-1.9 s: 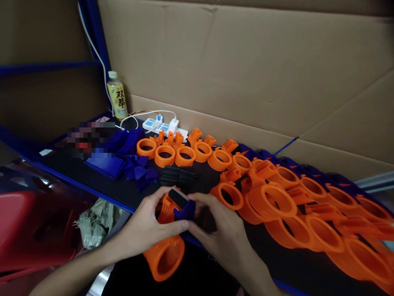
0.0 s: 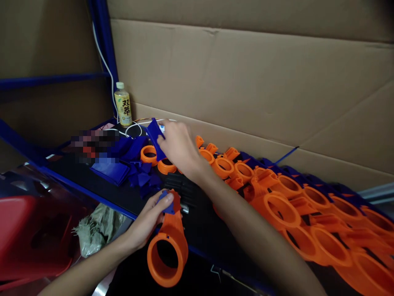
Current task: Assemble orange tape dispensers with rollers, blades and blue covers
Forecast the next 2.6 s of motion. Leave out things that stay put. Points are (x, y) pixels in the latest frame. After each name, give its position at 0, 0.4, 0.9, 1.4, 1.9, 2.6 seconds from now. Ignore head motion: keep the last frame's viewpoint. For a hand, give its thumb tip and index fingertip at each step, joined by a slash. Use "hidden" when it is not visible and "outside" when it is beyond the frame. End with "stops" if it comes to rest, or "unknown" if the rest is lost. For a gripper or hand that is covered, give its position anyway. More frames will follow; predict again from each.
orange tape dispenser body: (168, 245) (186, 227) (190, 225) (191, 229) (189, 227) (195, 230)
small blue side cover: (165, 201) (155, 190) (157, 193) (161, 201) (169, 227) (172, 214)
long blue cover: (156, 136) (184, 194) (194, 207) (197, 212) (210, 233) (209, 225)
left hand: (173, 194)/(177, 200) (161, 182)/(168, 176) (164, 185)/(166, 175) (178, 204)/(173, 182) (188, 237)/(185, 192) (188, 218)/(183, 184)
right hand: (163, 134)/(160, 129) (188, 200)/(181, 190) (183, 213)/(179, 189) (188, 206)/(184, 189) (191, 205)/(192, 202) (195, 201)/(189, 200)

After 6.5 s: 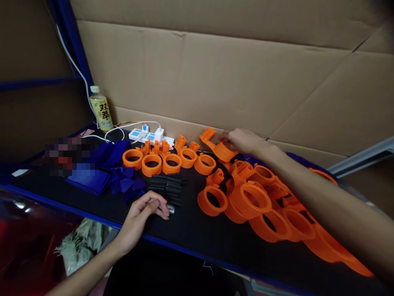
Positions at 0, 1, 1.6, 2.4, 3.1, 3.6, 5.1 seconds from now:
orange tape dispenser body: hidden (141, 230) (140, 235) (152, 246) (146, 247) (144, 241) (153, 248)
serrated metal blade: hidden hidden (177, 191) (173, 197) (159, 191) (153, 186) (159, 194)
black roller: hidden hidden hidden hidden hidden (178, 202) (156, 200)
left hand: (158, 197)/(166, 202) (137, 187)/(151, 196) (142, 192)/(152, 195) (163, 203)/(167, 202) (157, 197)/(162, 196) (151, 192)/(157, 193) (155, 198)/(159, 196)

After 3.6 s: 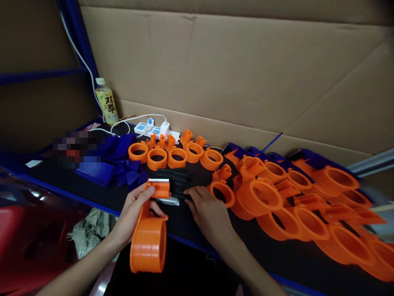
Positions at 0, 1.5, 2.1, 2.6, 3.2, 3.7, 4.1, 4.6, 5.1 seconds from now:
orange tape dispenser body: (150, 232) (158, 239) (145, 246) (144, 249) (147, 245) (155, 228) (152, 239) (148, 249) (148, 249)
serrated metal blade: (159, 180) (165, 188) (151, 189) (150, 192) (144, 191) (150, 178) (152, 182) (158, 186) (159, 187)
black roller: (183, 197) (161, 194) (150, 195) (149, 200) (143, 197) (150, 185) (151, 189) (157, 193) (158, 194)
small blue side cover: hidden hidden hidden hidden (142, 167) (159, 183) (165, 191) (170, 197) (168, 201)
left hand: (157, 185)/(162, 187) (161, 191)/(165, 190) (145, 186)/(158, 198) (143, 186)/(156, 206) (136, 185)/(151, 196) (145, 178)/(155, 190) (155, 190)/(161, 181) (160, 194)/(163, 184) (164, 207)/(164, 194)
right hand: (191, 198)/(185, 194) (174, 205)/(165, 197) (153, 175)/(147, 173) (134, 181)/(135, 178) (140, 164)/(138, 165) (164, 191)/(165, 191) (167, 199)/(163, 186) (170, 209)/(170, 194) (170, 210)/(169, 200)

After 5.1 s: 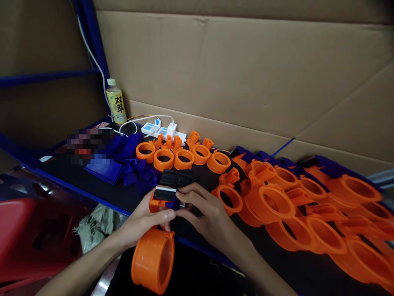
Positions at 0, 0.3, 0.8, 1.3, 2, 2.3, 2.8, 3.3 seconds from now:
orange tape dispenser body: (154, 250) (162, 251) (158, 240) (160, 231) (159, 228) (169, 231) (175, 226) (178, 227)
serrated metal blade: (166, 188) (174, 190) hidden hidden hidden hidden hidden hidden
small blue side cover: (175, 202) (182, 208) (159, 206) (157, 197) (150, 192) (148, 193) (152, 195) (154, 204)
long blue cover: hidden hidden hidden (111, 149) (115, 146) (168, 185) (180, 203) (183, 208)
left hand: (171, 209)/(170, 196) (174, 214)/(175, 188) (162, 201)/(166, 191) (159, 193)/(167, 184) (156, 189)/(163, 181) (155, 191)/(158, 189) (157, 193)/(156, 176) (165, 205)/(159, 183)
right hand: (177, 212)/(176, 202) (185, 214)/(186, 200) (172, 191)/(172, 175) (111, 159)/(116, 158) (127, 138)/(119, 137) (183, 187)/(179, 186) (181, 217)/(183, 200) (182, 221)/(183, 204)

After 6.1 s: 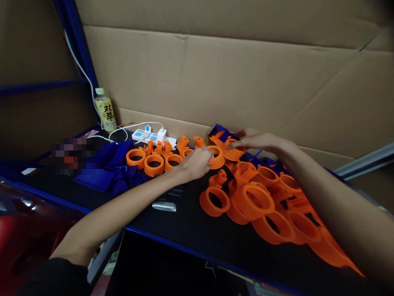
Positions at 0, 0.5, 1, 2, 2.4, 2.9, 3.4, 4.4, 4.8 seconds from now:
orange tape dispenser body: (212, 155) (181, 153) (179, 164) (179, 171) (187, 177) (194, 178) (147, 182) (157, 184) (162, 188)
serrated metal blade: hidden hidden hidden hidden hidden hidden hidden (181, 162) (179, 150)
left hand: (207, 161)/(212, 161) (177, 169)/(180, 166) (173, 181)/(177, 177) (173, 185)/(179, 181) (178, 193)/(189, 190) (168, 174)/(166, 157) (143, 149)/(152, 151) (167, 160)/(166, 156) (173, 160)/(172, 157)

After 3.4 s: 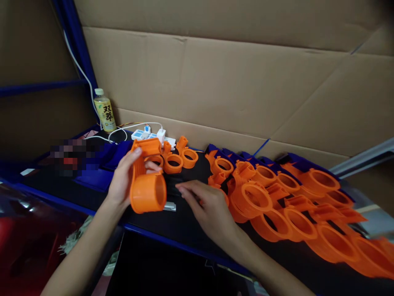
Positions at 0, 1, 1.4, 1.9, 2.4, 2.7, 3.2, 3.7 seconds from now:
orange tape dispenser body: (147, 182) (157, 184) (162, 187) (148, 191) (142, 185) (145, 186) (172, 196) (172, 194)
serrated metal blade: hidden (180, 161) (179, 150) (163, 154) (154, 150) (154, 150) (162, 152) (169, 155)
black roller: hidden hidden hidden hidden hidden (183, 178) (173, 158) (172, 160)
left hand: (143, 148)/(152, 151) (167, 160)/(165, 155) (173, 160)/(172, 157) (162, 158)/(161, 162) (153, 153)/(154, 158) (154, 153)/(154, 158) (177, 165)/(174, 163) (178, 163)/(171, 164)
right hand: (180, 192)/(173, 190) (187, 164)/(186, 163) (185, 152)/(184, 151) (176, 159)/(169, 152) (180, 187)/(178, 183) (186, 180)/(183, 176) (179, 161)/(175, 156) (180, 161)/(174, 157)

